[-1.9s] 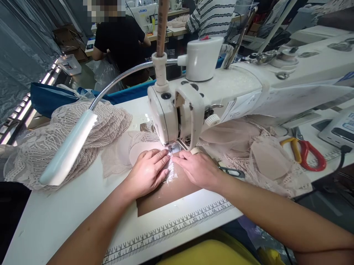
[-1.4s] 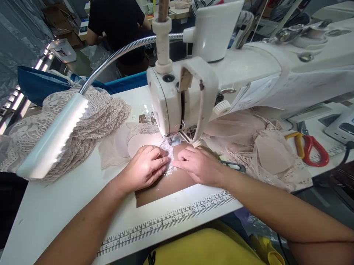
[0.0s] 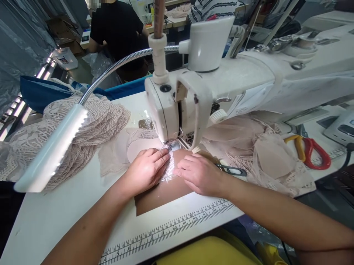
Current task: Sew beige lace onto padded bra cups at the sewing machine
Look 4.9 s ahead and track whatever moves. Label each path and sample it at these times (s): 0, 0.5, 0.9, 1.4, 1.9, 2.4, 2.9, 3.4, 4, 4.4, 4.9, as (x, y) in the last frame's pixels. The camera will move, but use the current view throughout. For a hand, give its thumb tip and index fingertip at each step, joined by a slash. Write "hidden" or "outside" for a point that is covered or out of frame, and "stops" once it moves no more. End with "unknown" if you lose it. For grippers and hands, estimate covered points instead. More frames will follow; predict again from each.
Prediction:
padded bra cup with beige lace: (147, 149) (146, 147) (146, 146) (145, 144) (144, 142) (144, 141) (155, 164) (153, 161) (152, 159) (151, 155) (151, 152)
left hand: (167, 166)/(172, 157) (167, 165)/(173, 155) (166, 165)/(173, 155) (165, 164)/(173, 156) (163, 158)/(169, 152) (160, 158)/(166, 151) (165, 169)/(164, 164) (171, 170)/(175, 159) (170, 168)/(173, 160) (169, 164)/(173, 157) (164, 160)/(169, 152)
right hand: (184, 176)/(177, 175) (185, 172)/(177, 171) (184, 168)/(177, 168) (184, 161)/(175, 158) (184, 159)/(173, 155) (183, 159)/(173, 155) (187, 158)/(178, 157) (182, 166)/(177, 168) (187, 172)/(181, 174) (186, 168)/(179, 169) (181, 163)/(172, 160)

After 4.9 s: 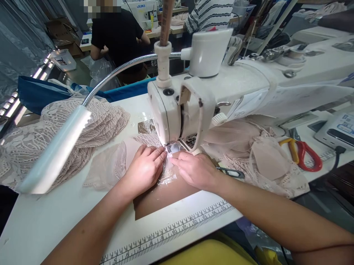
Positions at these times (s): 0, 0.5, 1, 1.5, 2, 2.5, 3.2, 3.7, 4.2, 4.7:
padded bra cup with beige lace: (150, 155) (141, 154) (149, 183) (154, 200) (158, 217) (162, 215) (163, 228) (172, 213) (166, 193) (166, 195)
small dark thread snips: (231, 173) (231, 173) (216, 172) (198, 171) (175, 170) (174, 177) (171, 182) (185, 169) (180, 166) (182, 175)
left hand: (164, 162)/(169, 154) (159, 160)/(159, 149) (166, 203)/(173, 202) (154, 174)/(151, 164) (165, 191)/(167, 188) (167, 188)/(169, 187) (174, 195)/(157, 202) (158, 188)/(159, 181) (155, 161)/(159, 150) (151, 175)/(143, 187)
right hand: (181, 166)/(171, 162) (181, 169)/(172, 162) (223, 172)/(206, 165) (225, 182)/(218, 178) (178, 182)/(168, 170) (174, 187)/(168, 177) (171, 190)/(166, 186) (176, 180)/(179, 180) (180, 169)/(177, 170) (184, 175)/(177, 177)

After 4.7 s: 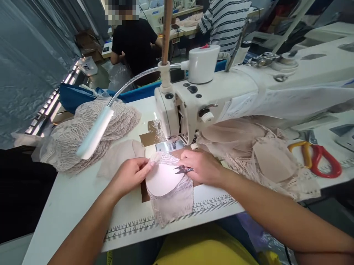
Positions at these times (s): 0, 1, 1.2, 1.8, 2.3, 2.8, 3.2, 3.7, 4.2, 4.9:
padded bra cup with beige lace: (168, 184) (196, 192) (199, 200) (200, 205) stops
padded bra cup with beige lace: (121, 157) (139, 174) (143, 180) (147, 198) (152, 197) (152, 196) (152, 196) (154, 198) (153, 200) (149, 186)
small dark thread snips: (184, 169) (193, 187) (190, 169) (169, 172) (170, 164) (168, 161) (165, 167) (164, 169) (163, 171) (174, 164)
left hand: (156, 166)/(149, 175) (148, 157)/(146, 160) (152, 161)/(151, 165) (145, 176)/(149, 168) (160, 175)/(158, 175) (160, 173)/(162, 174) (161, 171)/(164, 174) (162, 174)/(161, 179) (164, 176)/(161, 181) (147, 161)/(153, 160)
right hand: (186, 169)/(180, 171) (203, 187)/(202, 192) (183, 174)/(180, 174) (160, 184)/(164, 179) (161, 170)/(157, 171) (168, 161)/(161, 159) (165, 170)/(162, 166) (164, 171)/(161, 170) (164, 172)/(161, 171) (167, 174)/(161, 169)

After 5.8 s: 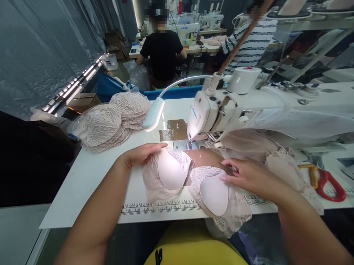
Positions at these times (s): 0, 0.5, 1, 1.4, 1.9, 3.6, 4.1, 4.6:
padded bra cup with beige lace: (216, 197) (208, 206) (123, 103) (132, 105) stops
padded bra cup with beige lace: (169, 172) (170, 181) (75, 115) (96, 125) (89, 125) (95, 126) stops
small dark thread snips: (232, 169) (216, 177) (226, 170) (234, 165) (243, 159) (248, 176) (282, 166) (284, 152)
beige lace and mesh cup piece: hidden hidden hidden hidden hidden (210, 172) (197, 163) (184, 170)
left hand: (162, 147)/(168, 146) (170, 175)/(176, 162) (54, 105)/(50, 104) (113, 126)/(111, 116) (118, 128)/(115, 114) (217, 178)/(215, 179) unknown
right hand: (220, 176)/(220, 165) (207, 173)/(207, 180) (120, 123)/(105, 114) (141, 122)/(131, 112) (234, 158)/(226, 154) (248, 178)/(240, 175) (275, 163)/(268, 164) (280, 153)/(275, 144)

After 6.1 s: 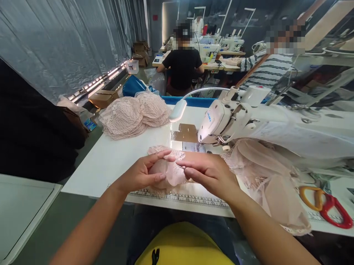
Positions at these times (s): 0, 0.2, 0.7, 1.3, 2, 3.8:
small dark thread snips: (184, 167) (171, 167) (175, 171) (184, 179) (225, 173) (226, 173)
beige lace and mesh cup piece: (164, 174) (165, 178) (170, 182) (171, 186) (169, 179) (120, 144)
beige lace and mesh cup piece: (174, 160) (174, 160) (180, 160) (183, 162) (182, 163) (213, 187)
left hand: (165, 175)/(171, 152) (166, 181)/(171, 152) (172, 186)/(176, 153) (173, 187)/(179, 156) (171, 181)/(172, 154) (211, 195)/(206, 167)
right hand: (186, 169)/(174, 164) (175, 169)/(168, 169) (179, 171)/(181, 181) (182, 172)/(183, 182) (222, 171)/(217, 168) (233, 199)/(236, 200)

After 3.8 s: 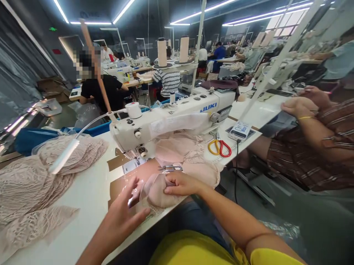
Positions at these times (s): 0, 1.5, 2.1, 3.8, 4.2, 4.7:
beige lace and mesh cup piece: (159, 191) (155, 201) (153, 203) (123, 234) (142, 250) (134, 258)
left hand: (146, 207)/(139, 181) (148, 205)/(150, 210) (145, 210)/(152, 208) outside/(113, 229) (127, 246)/(131, 245) (136, 254)/(133, 210)
right hand: (163, 195)/(172, 191) (181, 135)/(180, 137) (175, 140)/(177, 135) unknown

